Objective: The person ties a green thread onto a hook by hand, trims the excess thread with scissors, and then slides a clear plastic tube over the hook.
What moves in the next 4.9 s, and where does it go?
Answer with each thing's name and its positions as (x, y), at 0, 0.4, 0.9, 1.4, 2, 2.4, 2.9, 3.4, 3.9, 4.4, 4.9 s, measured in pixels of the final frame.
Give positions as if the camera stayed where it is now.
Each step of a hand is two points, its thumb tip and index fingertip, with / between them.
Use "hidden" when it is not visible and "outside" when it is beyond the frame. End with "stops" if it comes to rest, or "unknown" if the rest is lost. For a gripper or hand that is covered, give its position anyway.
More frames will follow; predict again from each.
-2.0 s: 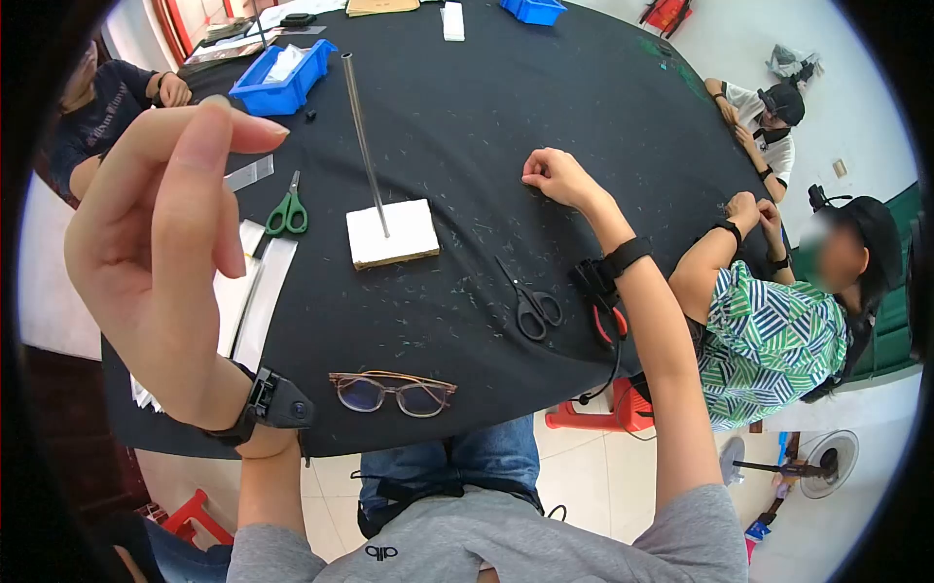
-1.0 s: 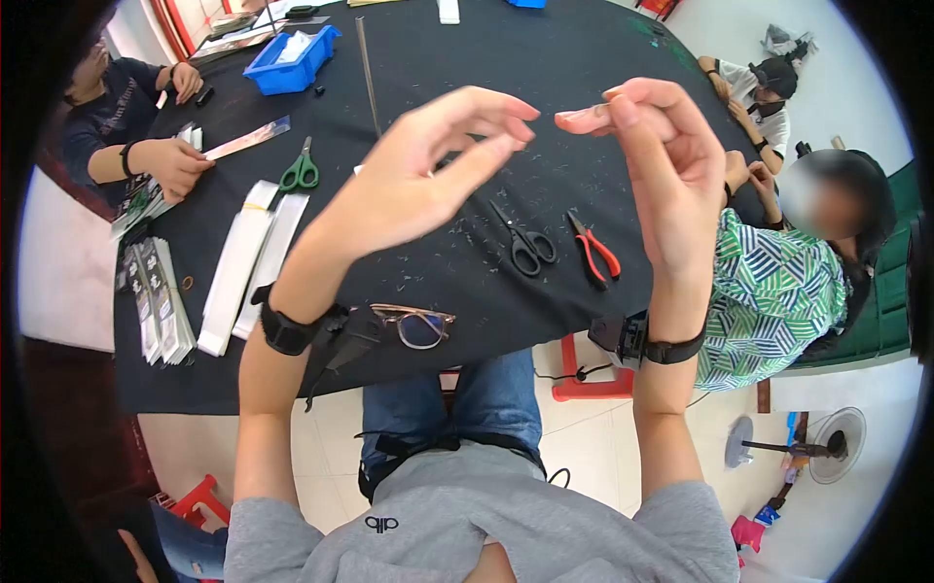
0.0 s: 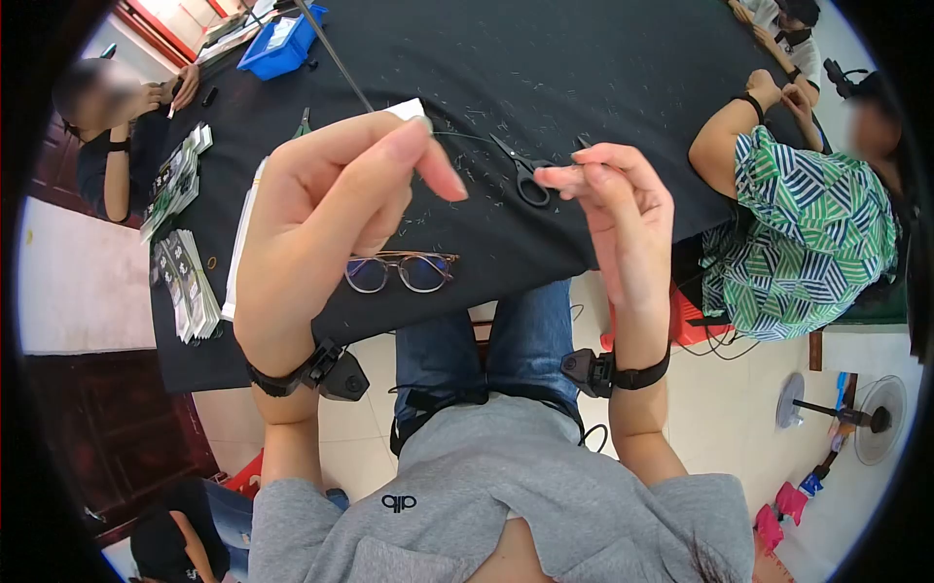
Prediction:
green thread: (474, 138) (461, 179) (462, 187) (472, 198) (463, 201) (464, 205) (468, 182) (438, 205) (438, 199) (434, 142) (396, 228)
small metal hook: (578, 166) (560, 195) (517, 231) (524, 243) (519, 247) (503, 251) (463, 276) (464, 272) (461, 268) (466, 179) (448, 244)
left hand: (403, 124)/(436, 194) (378, 171)/(415, 233) (388, 158)/(415, 217) (380, 154)/(399, 217) (376, 145)/(401, 196) (362, 127)/(403, 190) (388, 128)/(427, 172) (354, 127)/(390, 164) (374, 121)/(402, 163) (391, 71)/(398, 111) (355, 122)/(382, 174)
right hand: (597, 166)/(578, 153) (576, 195)/(556, 183) (528, 246)/(521, 235) (527, 248)/(523, 237) (534, 250)/(508, 241) (512, 255)/(504, 255) (473, 271)/(459, 277) (474, 270)/(462, 273) (471, 273)/(463, 270) (474, 185)/(466, 174) (460, 249)/(453, 243)

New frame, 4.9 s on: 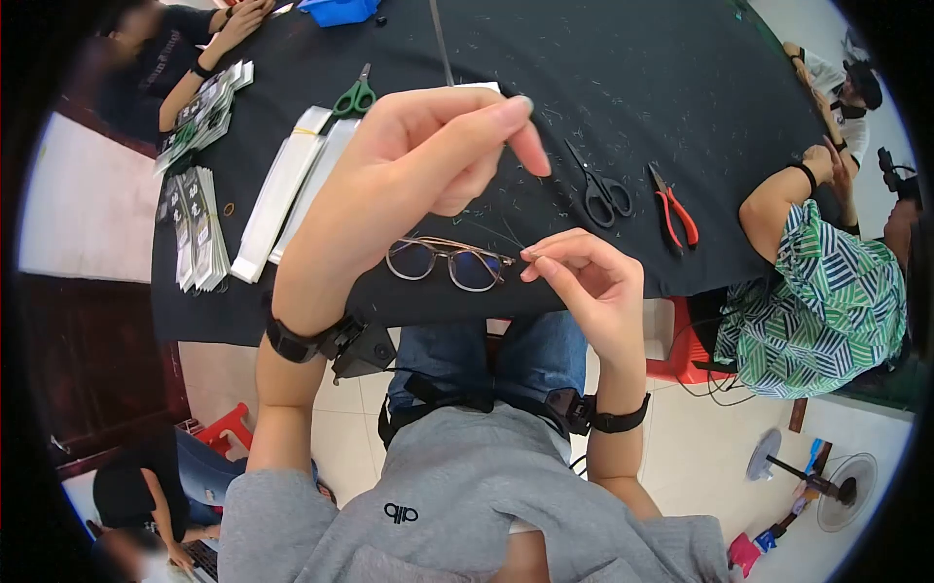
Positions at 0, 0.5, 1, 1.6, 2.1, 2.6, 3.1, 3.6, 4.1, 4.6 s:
green thread: (496, 233) (482, 126) (432, 210) (378, 176) hidden outside outside outside outside outside
small metal hook: (531, 257) (527, 161) (497, 220) (525, 102) outside outside outside outside outside outside
left hand: (507, 105)/(515, 175) (459, 53)/(465, 100) (386, 114)/(419, 170) (214, 245)/(267, 309) unknown
right hand: (543, 265)/(537, 256) (536, 169)/(532, 160) (510, 223)/(502, 213) (549, 108)/(537, 100) outside outside outside outside outside outside

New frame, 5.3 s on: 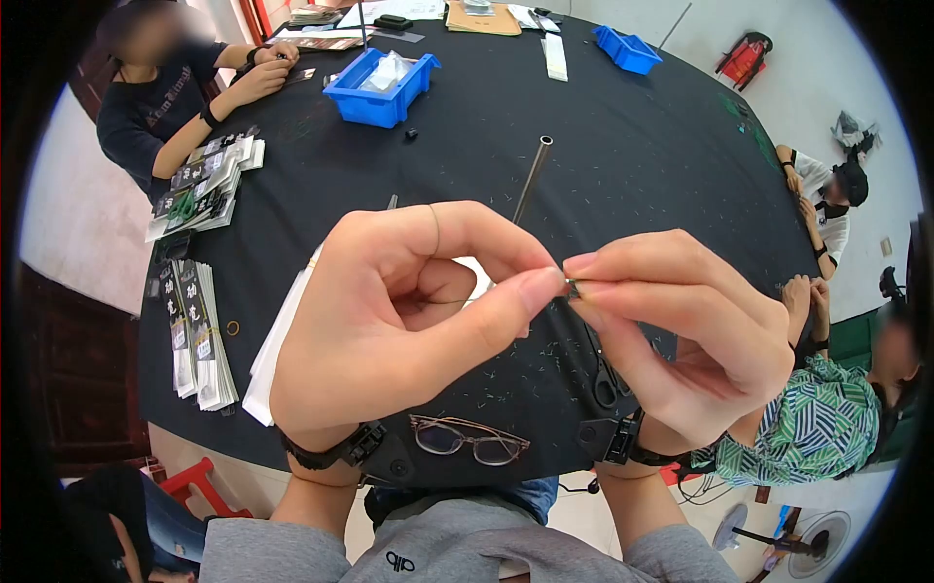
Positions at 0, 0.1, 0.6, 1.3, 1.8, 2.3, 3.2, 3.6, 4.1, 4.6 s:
green thread: (563, 286) (559, 293) (557, 312) (558, 315) (559, 322) (557, 308) (568, 308) (568, 247) (573, 253) (578, 255)
small metal hook: (571, 287) (566, 296) (563, 313) (565, 315) (565, 322) (563, 308) (575, 306) (583, 236) stops
left hand: (508, 286)/(515, 285) (503, 301)/(510, 290) (501, 331)/(511, 303) (501, 327)/(513, 302) (509, 337)/(516, 312) (499, 320)/(512, 303) (524, 320)/(532, 302) (522, 268)/(536, 242) (517, 271)/(537, 244) (513, 269)/(544, 244)
right hand: (592, 312)/(602, 293) (587, 315)/(597, 296) (581, 332)/(590, 309) (576, 337)/(593, 320) (573, 338)/(592, 324) (574, 331)/(589, 310) (584, 323)/(597, 302) (601, 260)/(642, 214) (584, 262)/(620, 231) (580, 265)/(609, 243)

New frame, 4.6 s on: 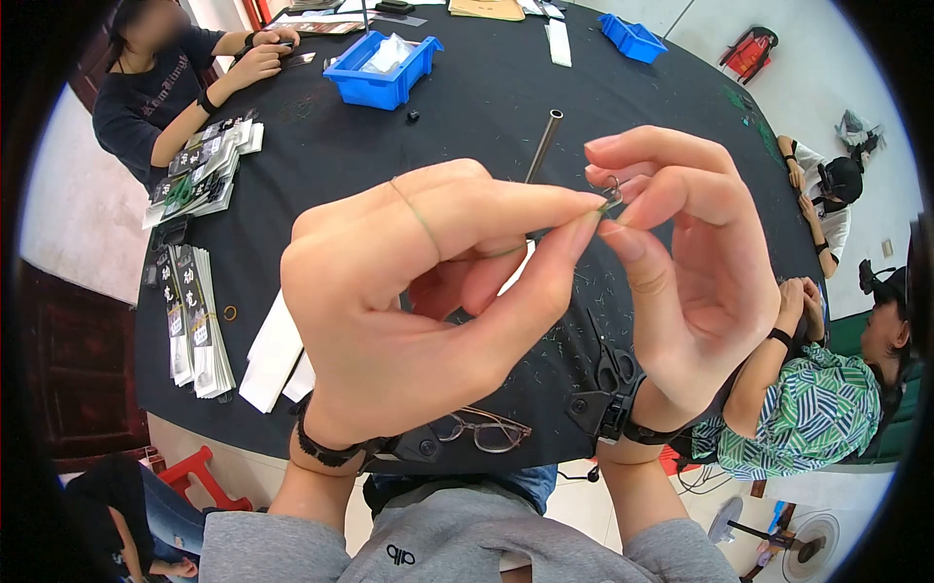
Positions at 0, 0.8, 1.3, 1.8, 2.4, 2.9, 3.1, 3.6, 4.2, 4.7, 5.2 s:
red-handled pliers: hidden hidden hidden hidden (666, 472) hidden hidden hidden (667, 370) (681, 352) (813, 234)
green thread: (601, 211) (608, 220) (607, 218) (601, 256) (671, 342) (697, 422) (706, 429) (711, 425) (672, 321) (652, 290) (577, 191)
small metal hook: (611, 194) (619, 204) (614, 206) (610, 252) (684, 342) (711, 420) (717, 433) (723, 423) (680, 318) (660, 286) (591, 184)
left hand: (532, 228)/(568, 198) (540, 237)/(578, 203) (540, 242)/(562, 207) (539, 271)/(551, 253) (618, 359)/(636, 331) (639, 431)/(677, 413) (647, 433)/(680, 420) (658, 430)/(694, 418) (630, 325)/(647, 302) (612, 299)/(627, 268) (536, 214)/(546, 186)
right hand: (603, 224)/(634, 199) (616, 228)/(637, 195) (631, 255)/(650, 215) (606, 266)/(632, 251) (659, 386)/(737, 339) (667, 433)/(746, 419) (672, 435)/(744, 428) (689, 435)/(733, 427) (662, 391)/(676, 389) (673, 377)/(682, 372) (759, 298)/(762, 284)

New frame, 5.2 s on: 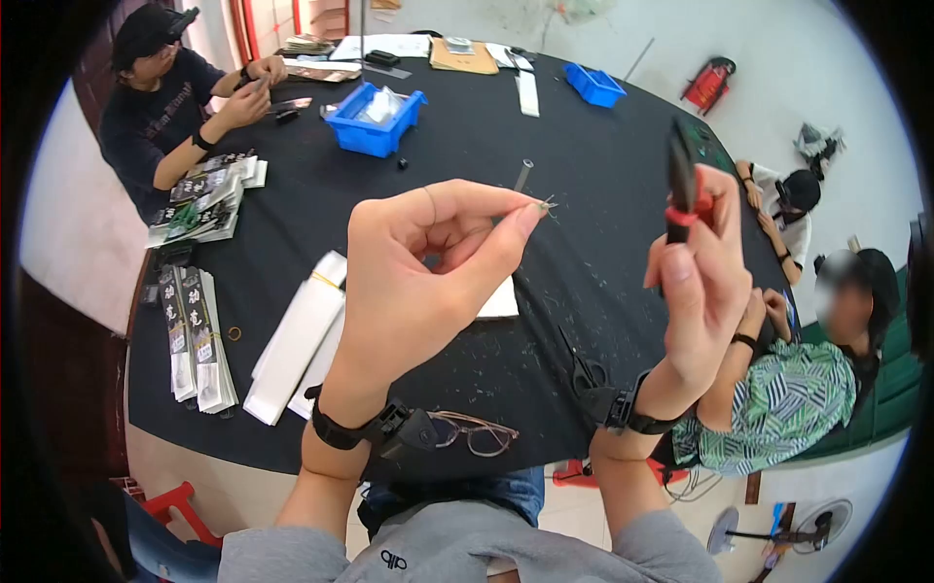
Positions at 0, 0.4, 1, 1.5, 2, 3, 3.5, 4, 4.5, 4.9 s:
red-handled pliers: (683, 211) (614, 202) (582, 210) (582, 212) (653, 214) (577, 217) (576, 212) (580, 214) (685, 216) (648, 278)
green thread: (541, 208) (523, 185) (521, 186) (516, 184) (500, 181) (514, 180) (517, 185) (518, 183) (524, 181) (516, 170)
small metal hook: (549, 204) (527, 181) (526, 185) (519, 181) (506, 176) (520, 174) (524, 182) (522, 181) (524, 174) (513, 162)
left hand: (520, 221)/(524, 207) (497, 196)/(501, 182) (506, 198)/(508, 185) (509, 197)/(510, 184) (487, 190)/(489, 178) (495, 190)/(498, 180) (507, 192)/(508, 184) (509, 197)/(510, 187) (496, 196)/(502, 181) (458, 187)/(466, 170)
right hand: (653, 253)/(666, 253) (590, 264)/(608, 248) (583, 266)/(609, 250) (577, 255)/(606, 250) (645, 243)/(652, 256) (573, 272)/(600, 257) (571, 262)/(598, 250) (573, 257)/(601, 251) (658, 245)/(667, 247) (648, 299)/(656, 302)

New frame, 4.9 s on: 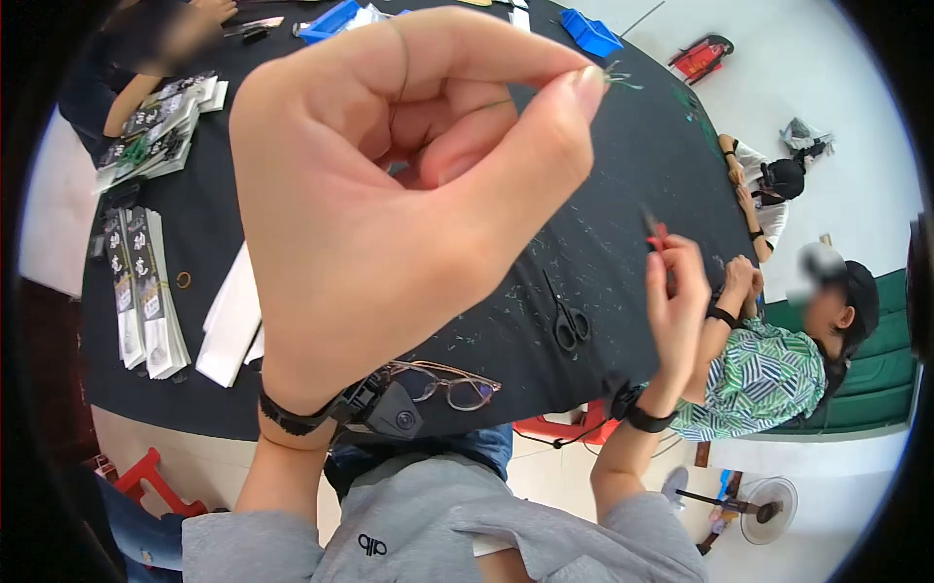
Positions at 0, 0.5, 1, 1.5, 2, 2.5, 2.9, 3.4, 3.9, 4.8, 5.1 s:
red-handled pliers: (657, 236) (617, 304) stops
black scissors: (565, 316) (565, 316) (565, 318) (620, 283) (754, 185) (721, 166) (672, 209) (720, 284) (804, 249) (735, 171) (684, 172)
green thread: (613, 79) (655, 121) (657, 128) (650, 126) (613, 95) (620, 105) hidden hidden hidden (608, 117) (610, 120)
small metal hook: (611, 69) (653, 110) (655, 119) (648, 116) (616, 87) (622, 97) hidden hidden hidden (610, 110) (611, 114)
left hand: (526, 82)/(532, 64) (546, 130)/(558, 99) (559, 132)/(570, 103) (596, 133)/(608, 117) (575, 107)/(573, 90) (583, 114)/(578, 101) (440, 91)/(449, 34) (316, 78)/(305, 25) (414, 90)/(428, 24) (581, 125)/(580, 111) (589, 125)/(581, 113)
right hand: (655, 259)/(663, 262) (612, 313)/(621, 316) (570, 334)/(589, 324) (619, 259)/(622, 248) (631, 187)/(677, 140) (664, 170)/(681, 159) (666, 176)/(674, 185) (721, 269)/(713, 264) (793, 238)/(793, 218) (674, 182)/(704, 156) (602, 224)/(683, 148)

